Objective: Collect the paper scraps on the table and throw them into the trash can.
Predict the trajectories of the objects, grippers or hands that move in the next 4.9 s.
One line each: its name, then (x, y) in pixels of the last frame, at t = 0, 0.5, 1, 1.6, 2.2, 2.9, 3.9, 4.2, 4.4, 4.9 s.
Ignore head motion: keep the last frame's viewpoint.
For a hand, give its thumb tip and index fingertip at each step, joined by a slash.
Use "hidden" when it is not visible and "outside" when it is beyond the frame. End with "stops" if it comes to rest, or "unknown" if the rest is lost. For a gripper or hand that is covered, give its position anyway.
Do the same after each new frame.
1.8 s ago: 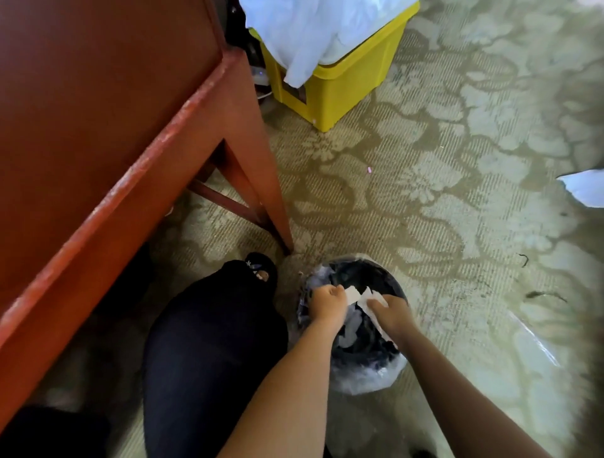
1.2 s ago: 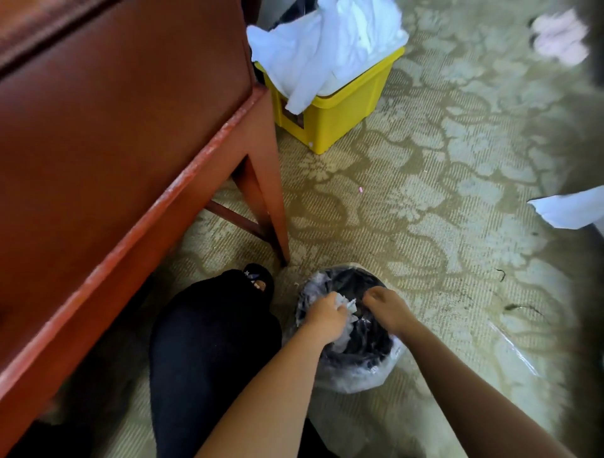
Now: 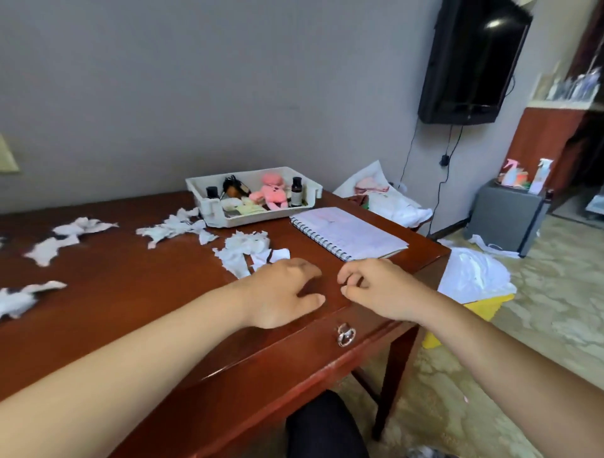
bunch of white paper scraps: (245, 251) (245, 251) (188, 258) (185, 254) (192, 255) (189, 250) (224, 201) (270, 197) (307, 202) (474, 281)
left hand: (326, 293)/(325, 266) (205, 276)/(204, 260) (160, 235)/(146, 214) (140, 238)/(149, 238) (178, 248)/(179, 238) (165, 232)/(161, 250) (177, 171)/(160, 196) (235, 168)/(222, 201) (281, 171)/(263, 196) (467, 246)/(444, 270)
right hand: (339, 286)/(334, 282) (231, 264)/(238, 229) (179, 248)/(177, 228) (196, 243)/(191, 225) (189, 246)/(189, 235) (193, 232)/(201, 236) (263, 189)/(284, 212) (310, 186)/(326, 211) (340, 198)/(358, 223) (501, 281)/(525, 317)

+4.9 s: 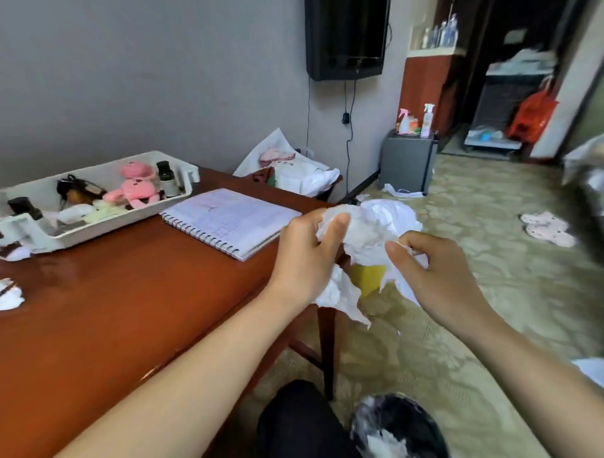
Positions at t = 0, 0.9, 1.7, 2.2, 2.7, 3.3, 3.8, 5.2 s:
bunch of white paper scraps: (363, 244) (422, 396) (404, 432) (395, 449) stops
small clump of white paper scraps: (9, 295) (9, 295) (9, 295) (9, 295) (9, 295) (9, 295) (9, 295) outside
left hand: (345, 208)/(324, 243) (407, 377)/(401, 394) (399, 422)/(393, 414) (400, 377)/(392, 353) (307, 315)/(310, 281) outside outside outside
right hand: (387, 238)/(415, 271) (437, 397)/(456, 414) (418, 435)/(416, 432) (412, 387)/(414, 395) (299, 308)/(292, 309) outside outside outside

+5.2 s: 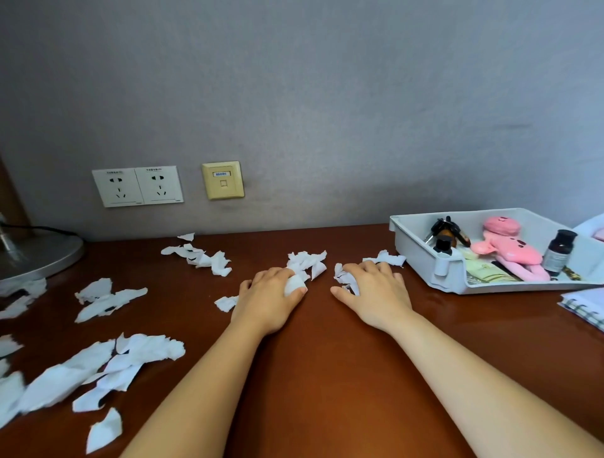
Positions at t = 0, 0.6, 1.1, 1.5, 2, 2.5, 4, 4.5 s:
torn white paper scraps: (293, 283) (297, 276) (316, 286) (434, 293) outside hidden outside outside
small clump of white paper scraps: (347, 278) (349, 283) (377, 285) (474, 288) outside hidden outside outside
left hand: (303, 283)/(293, 266) (297, 274)/(291, 280) (310, 271)/(299, 300) (412, 262)/(390, 302) outside unknown
right hand: (331, 283)/(343, 261) (348, 275)/(344, 275) (372, 271)/(373, 298) (465, 272)/(476, 309) outside unknown

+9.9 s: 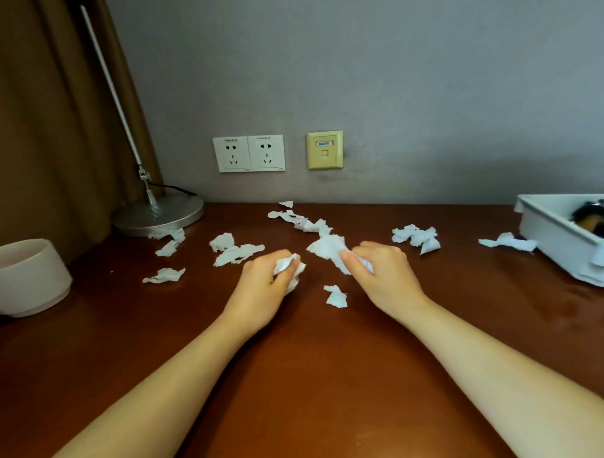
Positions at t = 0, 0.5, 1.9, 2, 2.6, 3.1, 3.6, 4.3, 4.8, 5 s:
pile of white paper scraps: (316, 259) (371, 261) hidden hidden hidden outside outside outside hidden hidden
left hand: (297, 253)/(295, 280) (331, 245)/(324, 285) unknown
right hand: (342, 248)/(364, 278) (414, 257)/(449, 296) unknown

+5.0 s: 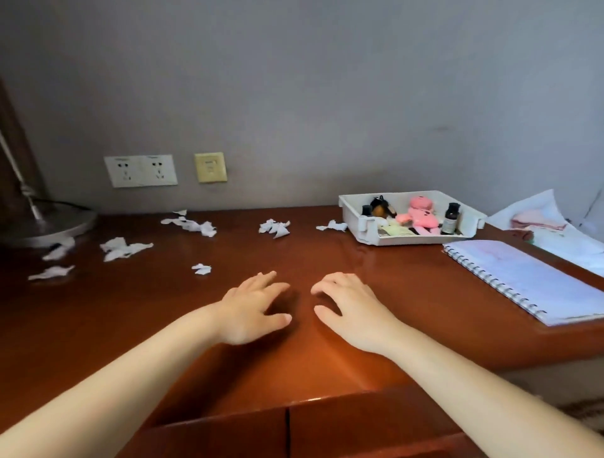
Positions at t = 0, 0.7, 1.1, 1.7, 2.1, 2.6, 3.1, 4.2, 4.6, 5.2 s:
strip of white paper scraps: (199, 227) (199, 227) (200, 223) (215, 227) (222, 232) (228, 233) (231, 229) (251, 227) (250, 223) (242, 222)
crumpled white paper scraps: (275, 228) (275, 228) (268, 228) (284, 230) (286, 230) (276, 231) (275, 230) (268, 232) (273, 229) (296, 219)
left hand: (292, 312)/(292, 278) (231, 245)/(213, 223) (225, 229)/(207, 208) (238, 236)/(234, 234) (241, 232)/(216, 210) (247, 233)/(230, 217) (249, 233)/(238, 218) (250, 226)/(252, 231) (250, 221)/(246, 230) (245, 216)/(237, 227)
right hand: (314, 300)/(306, 285) (263, 244)/(269, 223) (262, 231)/(266, 213) (280, 230)/(290, 217) (284, 232)/(301, 214) (264, 233)/(277, 218) (262, 232)/(286, 210) (257, 232)/(262, 223) (262, 227)/(268, 230) (287, 214)/(291, 218)

